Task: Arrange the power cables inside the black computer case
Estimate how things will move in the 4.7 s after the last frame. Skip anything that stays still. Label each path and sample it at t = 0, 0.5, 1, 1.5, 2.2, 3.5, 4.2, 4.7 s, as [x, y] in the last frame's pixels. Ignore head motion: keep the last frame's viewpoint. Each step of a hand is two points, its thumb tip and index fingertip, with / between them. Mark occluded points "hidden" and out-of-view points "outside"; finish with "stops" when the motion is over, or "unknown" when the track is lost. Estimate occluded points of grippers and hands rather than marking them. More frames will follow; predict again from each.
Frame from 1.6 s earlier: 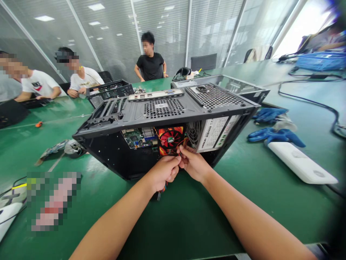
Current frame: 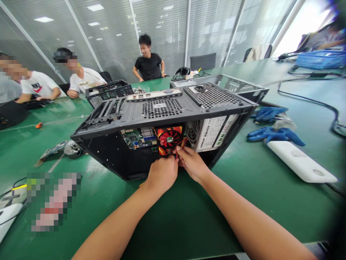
multicolored power cable bundle with black connector: [177, 155] [176, 156] [173, 174] [169, 176] [167, 187] [170, 170] [168, 187] [165, 188]
left hand: [176, 161]/[174, 164] [177, 157]/[181, 169] [181, 160]/[184, 164] [182, 157]/[181, 166] [183, 159]/[183, 169] [174, 157]/[180, 165] [181, 160]/[184, 167] [181, 160]/[181, 169]

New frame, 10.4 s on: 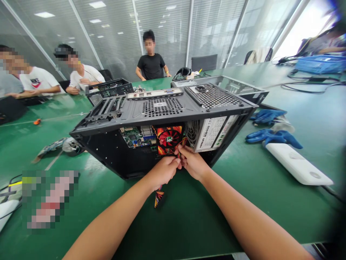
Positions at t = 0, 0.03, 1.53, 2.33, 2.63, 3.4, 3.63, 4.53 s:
multicolored power cable bundle with black connector: [159, 190] [158, 193] [178, 156] [163, 189] [178, 156] [161, 193] [165, 188] [162, 190]

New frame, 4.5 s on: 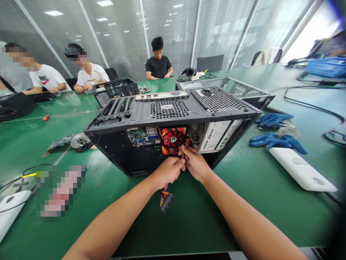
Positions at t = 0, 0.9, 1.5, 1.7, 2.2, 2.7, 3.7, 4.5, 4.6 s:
multicolored power cable bundle with black connector: [165, 188] [171, 187] [182, 156] [167, 187] [163, 191] [169, 187] [168, 188] [183, 161] [183, 160]

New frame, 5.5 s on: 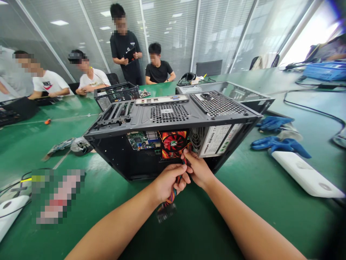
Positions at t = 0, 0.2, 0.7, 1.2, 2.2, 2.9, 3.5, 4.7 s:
multicolored power cable bundle with black connector: [177, 181] [183, 166] [173, 189] [172, 188] [167, 191] stops

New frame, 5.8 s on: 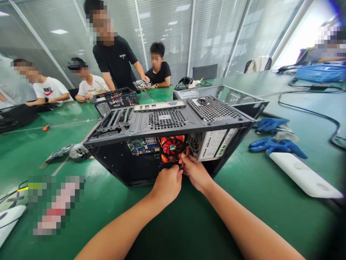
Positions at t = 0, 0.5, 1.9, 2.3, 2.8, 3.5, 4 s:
multicolored power cable bundle with black connector: [181, 165] [170, 198] [175, 179] [181, 167] [175, 180] [181, 166] [175, 181]

